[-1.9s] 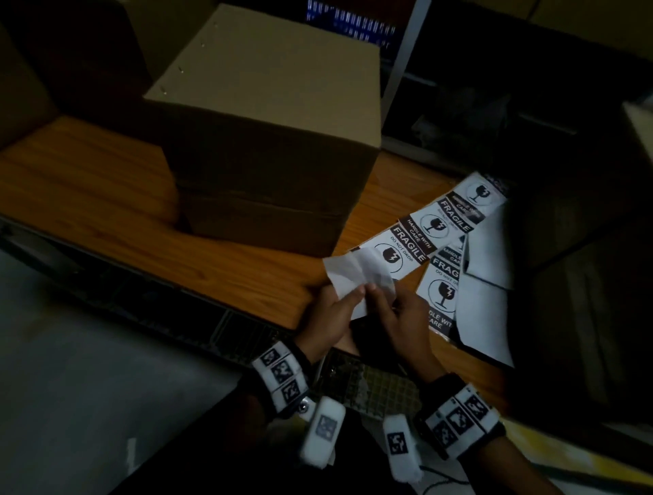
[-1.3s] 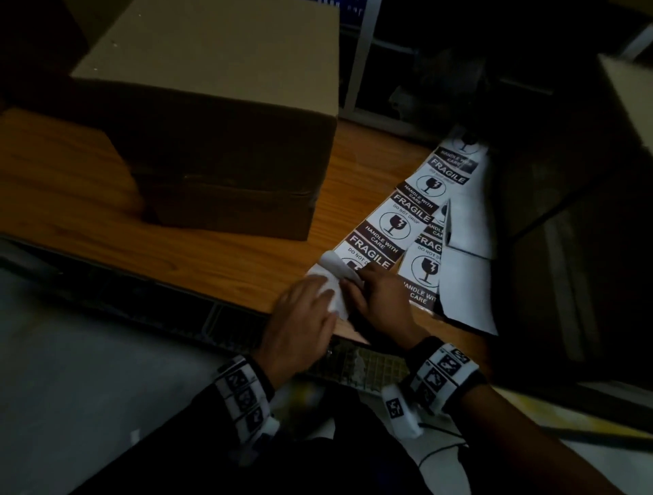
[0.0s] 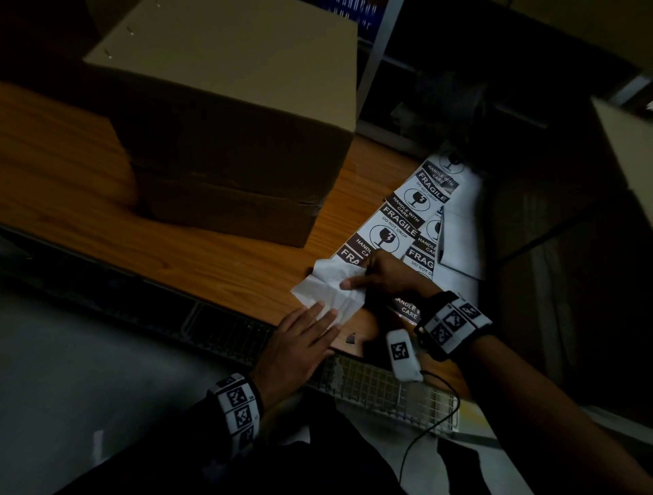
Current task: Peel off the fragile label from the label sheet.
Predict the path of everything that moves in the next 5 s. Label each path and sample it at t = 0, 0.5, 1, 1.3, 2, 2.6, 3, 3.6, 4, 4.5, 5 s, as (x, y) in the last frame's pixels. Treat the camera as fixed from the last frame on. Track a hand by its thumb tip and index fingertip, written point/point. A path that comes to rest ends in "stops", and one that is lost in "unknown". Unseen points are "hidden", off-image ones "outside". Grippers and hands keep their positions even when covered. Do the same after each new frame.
strip of fragile labels: (385, 236) (390, 233) (396, 239) (399, 243) (411, 246) (416, 251) (418, 245) (420, 236) (423, 248) (451, 256) (431, 254)
left hand: (330, 349)/(338, 327) (329, 349)/(337, 329) (328, 344)/(337, 320) (349, 317)/(363, 279) (378, 301)/(376, 301) (383, 296)/(382, 304) (383, 287)/(391, 290) (382, 278)/(386, 284) (404, 307)/(396, 303) (388, 311)/(395, 304) (394, 304)/(386, 305)
right hand: (346, 285)/(362, 286) (343, 288)/(364, 289) (364, 282)/(360, 279) (381, 300)/(365, 279) (375, 308)/(385, 335) (390, 310)/(382, 313) (394, 306)/(386, 304) (417, 315)/(393, 313) (386, 324)/(392, 333) (400, 316)/(395, 313) (392, 315)/(390, 316)

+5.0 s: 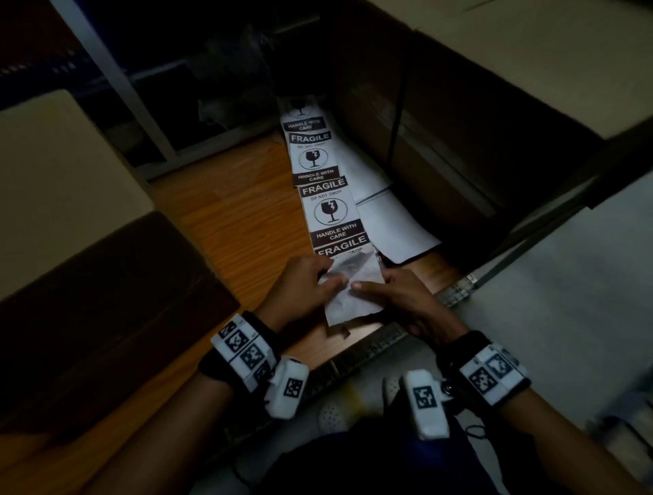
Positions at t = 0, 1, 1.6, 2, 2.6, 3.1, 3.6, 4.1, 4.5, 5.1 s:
strip of fragile labels: (331, 212) (340, 212) (344, 198) (354, 206) (353, 198) (363, 211) (361, 214) (351, 192) (336, 194) (337, 238)
left hand: (343, 276)/(339, 282) (351, 273)/(344, 279) (353, 250)/(353, 258) (372, 256)/(361, 273) (369, 253)/(374, 247) (393, 262)/(385, 272) (386, 265)/(376, 271) (362, 225)/(354, 230) (318, 262)/(336, 231) (342, 325)/(346, 336)
right hand: (350, 288)/(350, 286) (369, 298)/(367, 291) (414, 255)/(399, 262) (376, 273)/(382, 263) (392, 257)/(401, 246) (400, 279)/(397, 276) (397, 294)/(396, 290) (375, 262)/(366, 271) (348, 267)/(341, 272) (354, 325)/(335, 371)

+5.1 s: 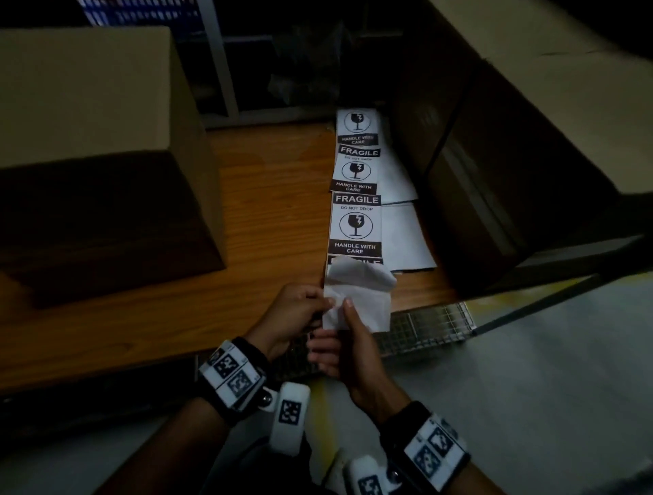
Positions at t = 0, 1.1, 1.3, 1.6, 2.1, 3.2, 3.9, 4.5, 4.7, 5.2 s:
strip of fragile labels: (356, 223) (321, 223) (321, 223) (322, 223) (324, 222) (314, 208) (310, 214) stops
left hand: (335, 300)/(335, 311) (295, 344)/(287, 310) (283, 352)/(286, 311) (281, 350)/(284, 310) (290, 345)/(286, 303) (284, 270)/(289, 267) (267, 260)/(268, 280) (263, 259)/(264, 281) (266, 257)/(269, 276) (266, 254)/(264, 277)
right hand: (345, 302)/(314, 338) (296, 283)/(315, 296) (296, 278)/(321, 290) (302, 275)/(315, 288) (305, 268)/(309, 274) (281, 260)/(290, 263) (286, 258)/(292, 270) (289, 254)/(289, 253) (293, 253)/(291, 257) (293, 233)/(291, 236)

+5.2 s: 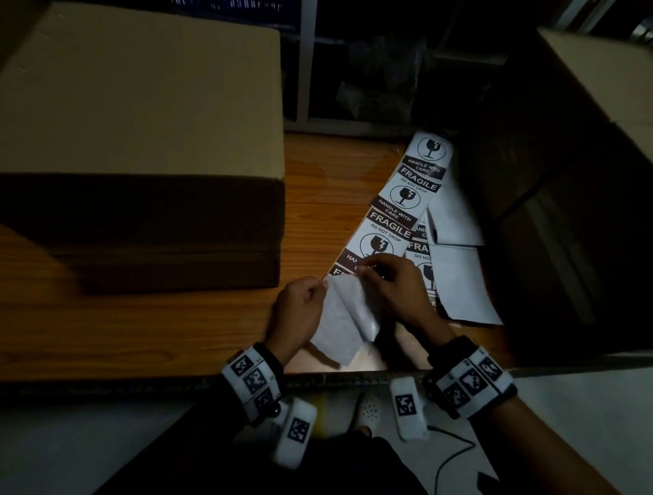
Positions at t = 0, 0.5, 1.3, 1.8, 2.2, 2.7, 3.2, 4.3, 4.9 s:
strip of fragile labels: (380, 243) (378, 234) (375, 219) (377, 219) (377, 214) (382, 216) (383, 214) (384, 213) (365, 211)
left hand: (325, 282)/(319, 305) (327, 261)/(333, 276) (316, 282)/(320, 277) (323, 268)/(318, 261) (327, 263)/(326, 258) (324, 268)/(326, 265) (324, 277)/(324, 275) (343, 291)/(337, 286) (330, 297)/(323, 266)
right hand: (359, 266)/(355, 268) (359, 293)/(357, 292) (347, 284)/(341, 285) (370, 262)/(365, 283) (358, 258)/(350, 259) (356, 256)/(359, 261) (360, 259)/(368, 263) (342, 265)/(357, 264) (333, 265)/(342, 251)

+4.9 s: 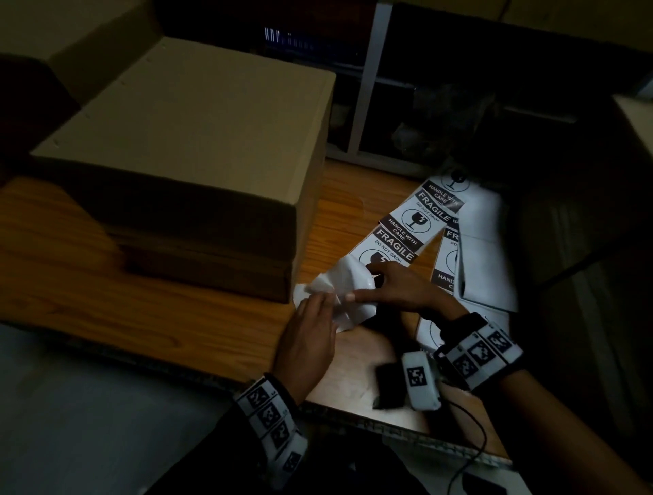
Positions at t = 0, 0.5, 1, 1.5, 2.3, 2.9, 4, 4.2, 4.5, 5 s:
strip of fragile labels: (388, 250) (371, 259) (376, 261) (372, 264) (373, 271) (375, 278) (386, 284) (386, 278) (381, 283) (371, 283)
left hand: (335, 327)/(336, 295) (319, 344)/(310, 352) (303, 304)/(305, 299) (311, 320)/(307, 312) (310, 334)/(303, 316) (311, 338)/(300, 309) (316, 343)/(312, 314) (317, 344)/(309, 318) (319, 351)/(299, 330) (319, 366)/(314, 340)
right hand: (341, 296)/(357, 284) (363, 292)/(354, 304) (363, 295)/(359, 298) (330, 293)/(335, 298) (308, 308)/(326, 300) (324, 305)/(338, 317) (344, 327)/(342, 323) (359, 304)/(357, 303) (322, 321)/(334, 312) (338, 329)/(325, 312)

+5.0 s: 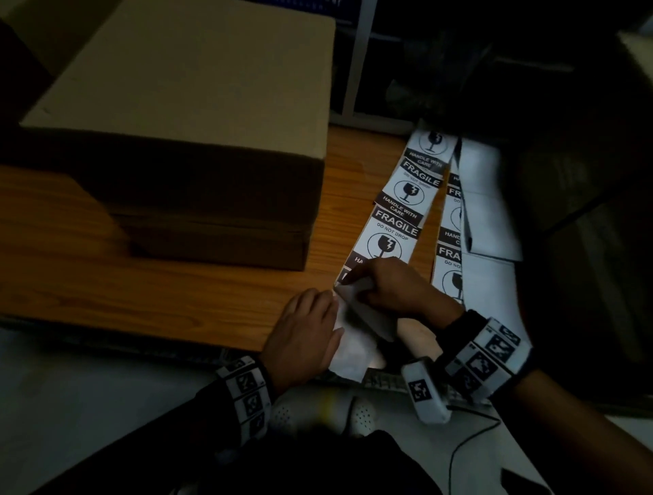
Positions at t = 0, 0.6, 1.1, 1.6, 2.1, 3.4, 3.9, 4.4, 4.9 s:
left hand: (342, 329)/(332, 307) (342, 333)/(332, 314) (340, 332)/(330, 316) (340, 334)/(329, 311) (341, 333)/(331, 310) (336, 340)/(327, 317) (331, 344)/(325, 317) (344, 299)/(340, 278) (344, 314)/(338, 291)
right hand: (358, 293)/(342, 278) (348, 296)/(352, 290) (338, 287)/(351, 285) (350, 286)/(358, 295) (360, 289)/(365, 297) (351, 283)/(364, 294) (357, 285)/(369, 304) (355, 280)/(367, 292) (358, 259)/(360, 283)

